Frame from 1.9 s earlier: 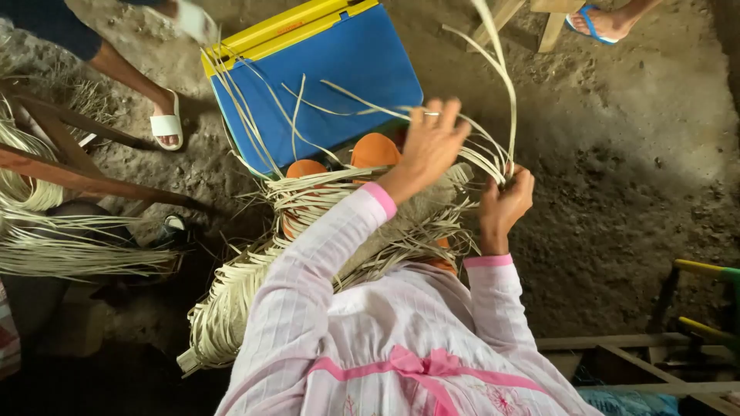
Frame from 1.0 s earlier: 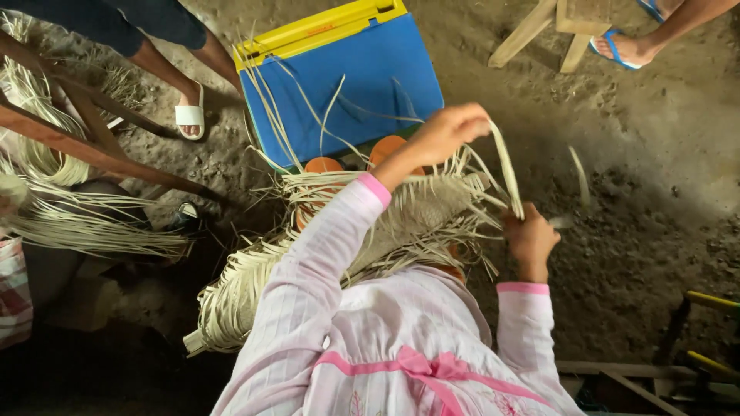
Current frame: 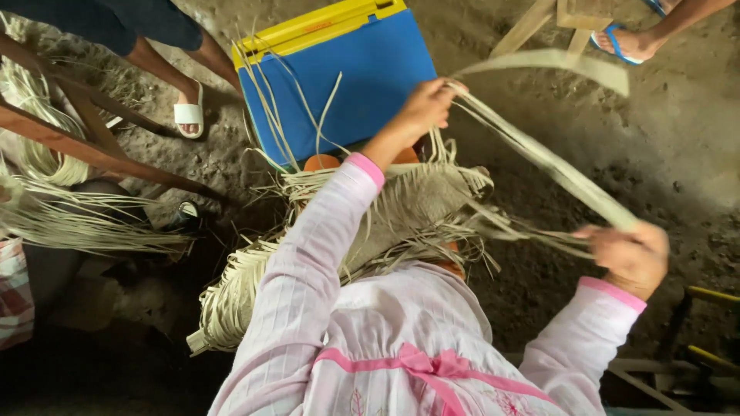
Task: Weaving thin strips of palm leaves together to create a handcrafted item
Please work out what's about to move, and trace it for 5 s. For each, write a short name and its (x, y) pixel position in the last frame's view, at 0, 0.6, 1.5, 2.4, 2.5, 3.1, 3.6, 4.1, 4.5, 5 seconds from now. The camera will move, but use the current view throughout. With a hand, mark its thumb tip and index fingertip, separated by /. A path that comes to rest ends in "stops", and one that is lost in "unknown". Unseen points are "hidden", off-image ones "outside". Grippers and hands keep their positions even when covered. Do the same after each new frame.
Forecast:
partly woven palm leaf piece with loose strips: (393, 225) (395, 230) (393, 231) (388, 231) (387, 232) (399, 228) (392, 242) (389, 228) stops
left hand: (455, 89)/(467, 91) (499, 172)/(575, 128) (408, 20)/(369, 18) (433, 161)/(460, 169) (448, 163)/(476, 173) (478, 39)/(446, 12) (444, 184)/(445, 181) (421, 170)/(418, 172) (421, 167)/(422, 169) (429, 164)/(432, 121)
right hand: (613, 256)/(608, 243) (541, 169)/(532, 167) (465, 189)/(467, 173) (466, 218)/(465, 201) (466, 218)/(465, 203) (469, 222)/(471, 204) (490, 177)/(484, 173) (459, 188)/(459, 178) (459, 175)/(461, 174) (461, 182)/(463, 174)

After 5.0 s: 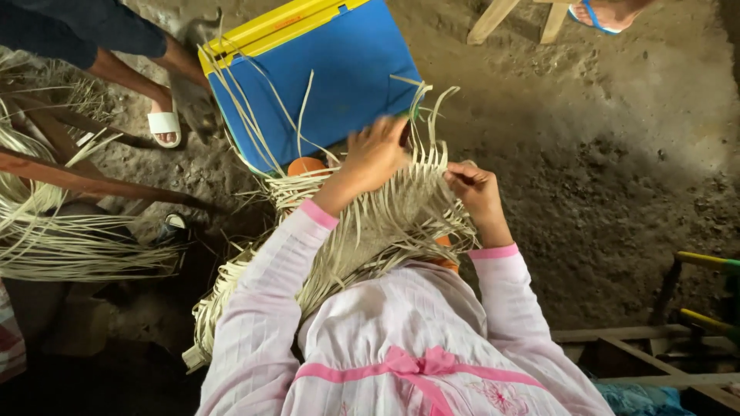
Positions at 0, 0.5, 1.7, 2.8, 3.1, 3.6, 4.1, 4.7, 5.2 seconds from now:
left hand: (409, 161)/(408, 117) (461, 152)/(456, 155) (456, 155)/(451, 159) (461, 160)/(446, 157) (468, 170)/(451, 163) (461, 148)/(450, 155) (467, 173)/(455, 170) (452, 162)/(439, 168) (379, 156)/(377, 158)
right hand: (443, 177)/(445, 168) (442, 179)/(445, 176) (440, 173)/(445, 181) (445, 174)/(447, 177) (453, 176)/(452, 178) (454, 175)/(454, 174) stops

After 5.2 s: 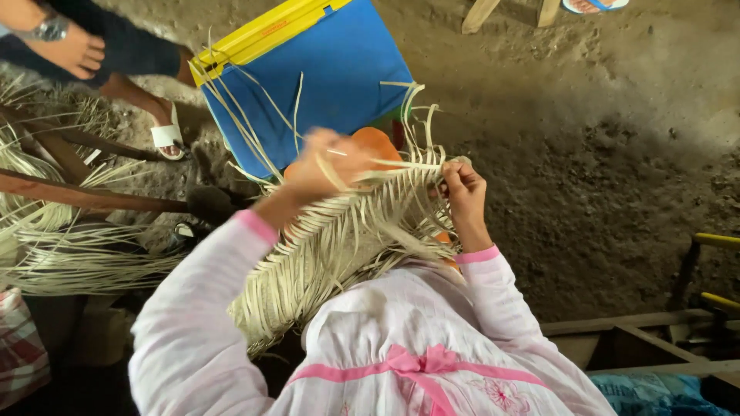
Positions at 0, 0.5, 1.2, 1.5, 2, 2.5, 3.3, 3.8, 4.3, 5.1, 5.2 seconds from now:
partly woven palm leaf piece with loose strips: (361, 231) (362, 231) (377, 231) (376, 232) (374, 232) (371, 235) (369, 235) (365, 236) stops
left hand: (363, 160)/(361, 163) (390, 159)/(384, 160) (435, 164)/(411, 163) (434, 165)/(410, 163) (428, 165)/(410, 166) (425, 164)/(403, 163) (430, 165)/(398, 163) (399, 166)/(399, 167) (393, 160)/(384, 172) (400, 156)/(395, 172) (402, 156)/(393, 173)
right hand: (445, 168)/(443, 172) (441, 168)/(439, 177) (444, 169)/(441, 171) (437, 181)/(433, 186) (446, 179)/(440, 182) (496, 99)/(488, 111) (425, 168)/(431, 162) (426, 164)/(433, 165) (412, 158)/(416, 158) (412, 177)/(405, 182) (410, 179)/(407, 181)

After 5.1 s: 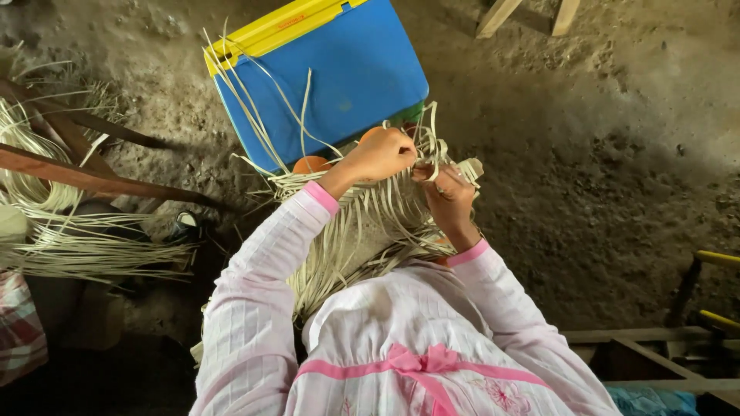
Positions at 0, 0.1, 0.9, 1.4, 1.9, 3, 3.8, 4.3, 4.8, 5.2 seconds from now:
left hand: (414, 150)/(407, 165) (416, 150)/(405, 166) (419, 153)/(402, 162) (419, 153)/(404, 163) (420, 159)/(407, 168) (420, 155)/(411, 175) (426, 156)/(405, 164) (429, 155)/(410, 164) stops
right hand: (426, 170)/(418, 175) (423, 172)/(420, 174) (426, 171)/(428, 173) (423, 181)/(429, 179) (428, 177)/(429, 177) (441, 167)/(444, 170) (432, 182)/(435, 190) (443, 177)/(441, 176) (427, 188)/(438, 187) (438, 187)/(444, 186)

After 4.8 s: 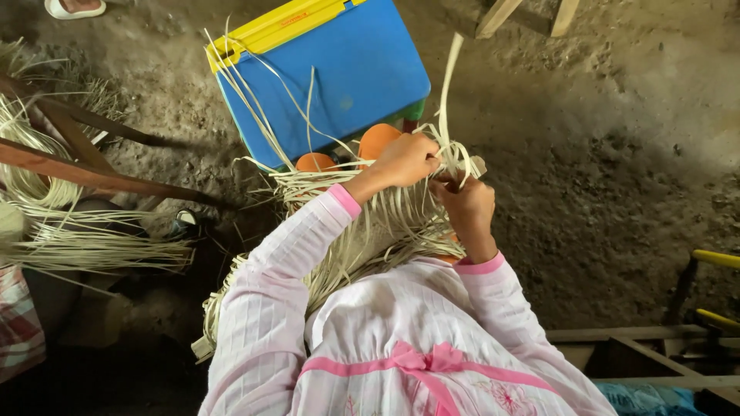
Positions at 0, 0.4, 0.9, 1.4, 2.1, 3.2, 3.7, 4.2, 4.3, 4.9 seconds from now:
right hand: (430, 186)/(441, 184) (442, 185)/(447, 183) (442, 185)/(447, 182) (445, 167)/(444, 173) (468, 148)/(471, 147) (438, 177)/(443, 189) (441, 182)/(448, 176) (439, 185)/(438, 179) (441, 179)/(441, 178) (447, 175)/(446, 178)

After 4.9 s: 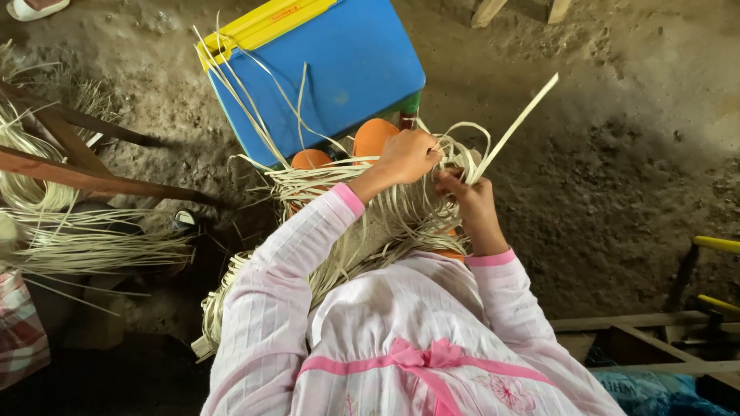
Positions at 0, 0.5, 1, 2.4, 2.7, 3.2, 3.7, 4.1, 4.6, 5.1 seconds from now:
partly woven palm leaf piece with loose strips: (378, 231) (378, 231) (377, 227) (379, 229) (379, 226) (379, 225) (375, 230) (377, 225) (385, 218) (381, 222)
left hand: (436, 155)/(423, 164) (427, 160)/(414, 165) (428, 157)/(417, 168) (433, 157)/(424, 163) (431, 160)/(428, 167) (432, 150)/(422, 161) (432, 149)/(432, 146) (461, 111)/(451, 104) (448, 5)/outside (450, 135)/(448, 140)
right hand: (441, 174)/(441, 177) (451, 154)/(450, 155) (452, 150)/(459, 156) (460, 162)/(469, 163) (471, 199)/(510, 183) (581, 160)/(576, 182) (446, 164)/(450, 159) (433, 164)/(438, 166) (436, 167)/(446, 162) (437, 160)/(438, 163)

